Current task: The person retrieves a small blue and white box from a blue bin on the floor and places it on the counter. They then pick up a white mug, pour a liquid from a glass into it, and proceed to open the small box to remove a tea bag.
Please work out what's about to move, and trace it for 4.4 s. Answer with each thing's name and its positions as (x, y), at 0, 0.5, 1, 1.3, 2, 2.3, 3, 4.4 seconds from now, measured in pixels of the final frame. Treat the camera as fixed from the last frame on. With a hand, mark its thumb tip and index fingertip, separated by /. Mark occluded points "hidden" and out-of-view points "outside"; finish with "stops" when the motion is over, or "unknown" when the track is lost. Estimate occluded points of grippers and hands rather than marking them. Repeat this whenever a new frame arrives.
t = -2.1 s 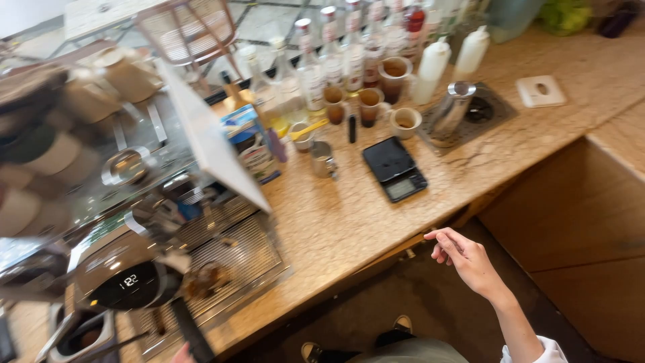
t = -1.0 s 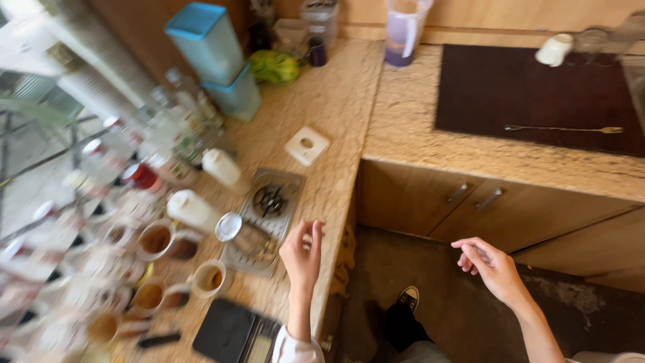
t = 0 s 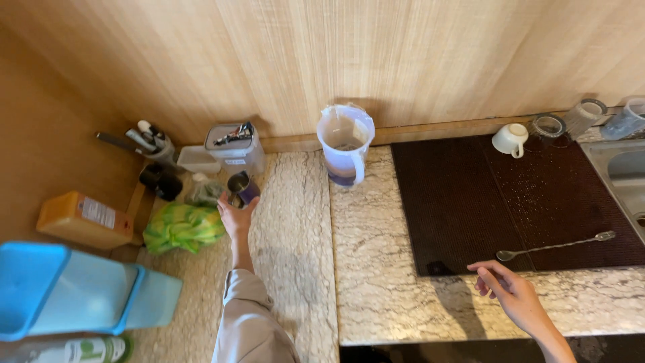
purple metal milk pitcher: (242, 188) (246, 187) (273, 244) outside outside outside outside hidden
left hand: (257, 198)/(224, 193) (258, 192)/(231, 183) (290, 246)/(258, 238) outside outside outside outside outside
right hand: (482, 271)/(468, 270) (477, 250)/(465, 251) (454, 255)/(442, 255) (414, 290)/(404, 292) outside outside outside outside

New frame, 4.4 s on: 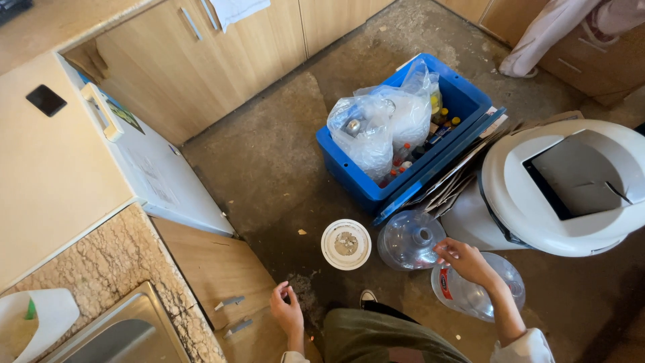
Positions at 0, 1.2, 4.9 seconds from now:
left hand: (288, 287)/(286, 282) (250, 105)/(250, 102) (416, 36)/(426, 41)
right hand: (436, 250)/(434, 255) (370, 140)/(367, 146) (424, 67)/(426, 59)

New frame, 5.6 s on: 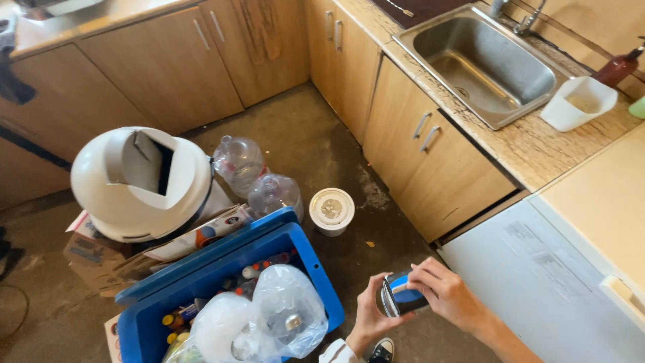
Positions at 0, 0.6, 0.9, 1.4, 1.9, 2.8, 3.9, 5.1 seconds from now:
blue and white milk carton: (405, 293) (420, 133) (408, 72) (349, 9) outside outside outside outside
left hand: (414, 312)/(390, 275) (429, 138)/(405, 121) (407, 75)/(393, 60) (348, 5)/outside outside outside outside outside
right hand: (412, 282)/(411, 281) (412, 149)/(431, 121) (407, 89)/(416, 60) (351, 33)/(348, 6) outside outside outside outside

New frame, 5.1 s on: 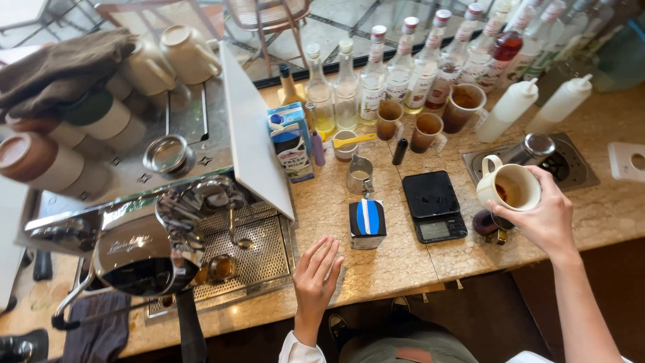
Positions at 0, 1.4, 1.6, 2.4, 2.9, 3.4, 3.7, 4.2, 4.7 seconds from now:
coffee-stained white mug: (510, 188) (536, 258) (548, 272) outside outside outside outside outside outside
clean cream-white mug: (190, 52) (194, 54) (196, 54) outside outside outside outside outside outside
left hand: (342, 255)/(339, 241) (205, 76)/(199, 30) (205, 71)/(196, 30) outside outside outside outside outside outside
right hand: (492, 206)/(525, 170) (510, 277)/(555, 240) (521, 287)/(570, 252) outside outside outside outside outside outside

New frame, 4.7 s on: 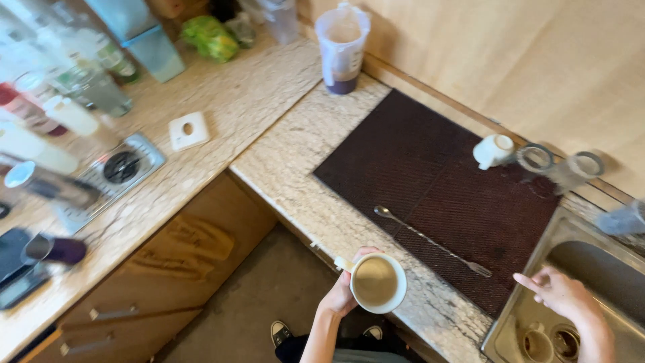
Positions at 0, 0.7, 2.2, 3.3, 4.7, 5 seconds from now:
clean cream-white mug: (377, 282) outside outside outside stops
left hand: (360, 268)/(379, 256) outside/(96, 333) outside outside outside outside
right hand: (514, 279)/(532, 289) outside/(73, 339) (12, 352)/outside outside outside outside

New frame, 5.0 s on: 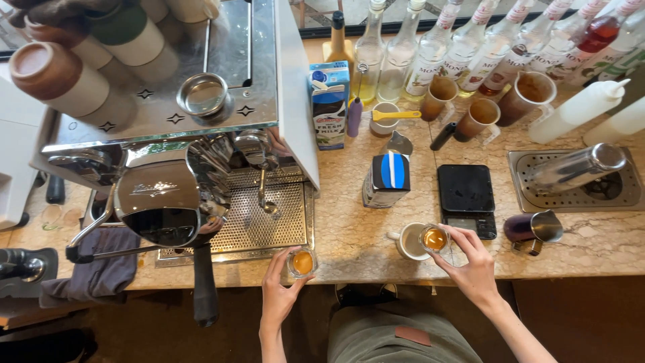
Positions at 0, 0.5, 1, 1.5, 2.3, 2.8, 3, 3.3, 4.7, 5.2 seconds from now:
espresso shot glass: (434, 239) (440, 238) (435, 236) (435, 236) (429, 234) (503, 188) (549, 143) (514, 110) (308, 218) (291, 207)
espresso shot glass: (301, 263) (338, 255) (341, 255) (342, 256) (347, 252) (358, 247) (373, 242) (398, 232) (328, 285) (292, 298)
left hand: (315, 274)/(299, 248) (349, 269)/(336, 240) (353, 271)/(339, 242) (352, 271)/(339, 242) (358, 268)/(346, 238) (367, 263)/(357, 232) (383, 257)/(373, 228) (412, 245)/(396, 216) (346, 293)/(323, 269) (309, 306)/(285, 280)
right hand: (432, 253)/(441, 227) (448, 252)/(448, 225) (448, 245)/(439, 224) (445, 244)/(438, 223) (423, 249)/(436, 225) (486, 204)/(503, 181) (529, 159)/(550, 137) (503, 123)/(514, 97) (315, 234)/(309, 203) (295, 220)/(293, 190)

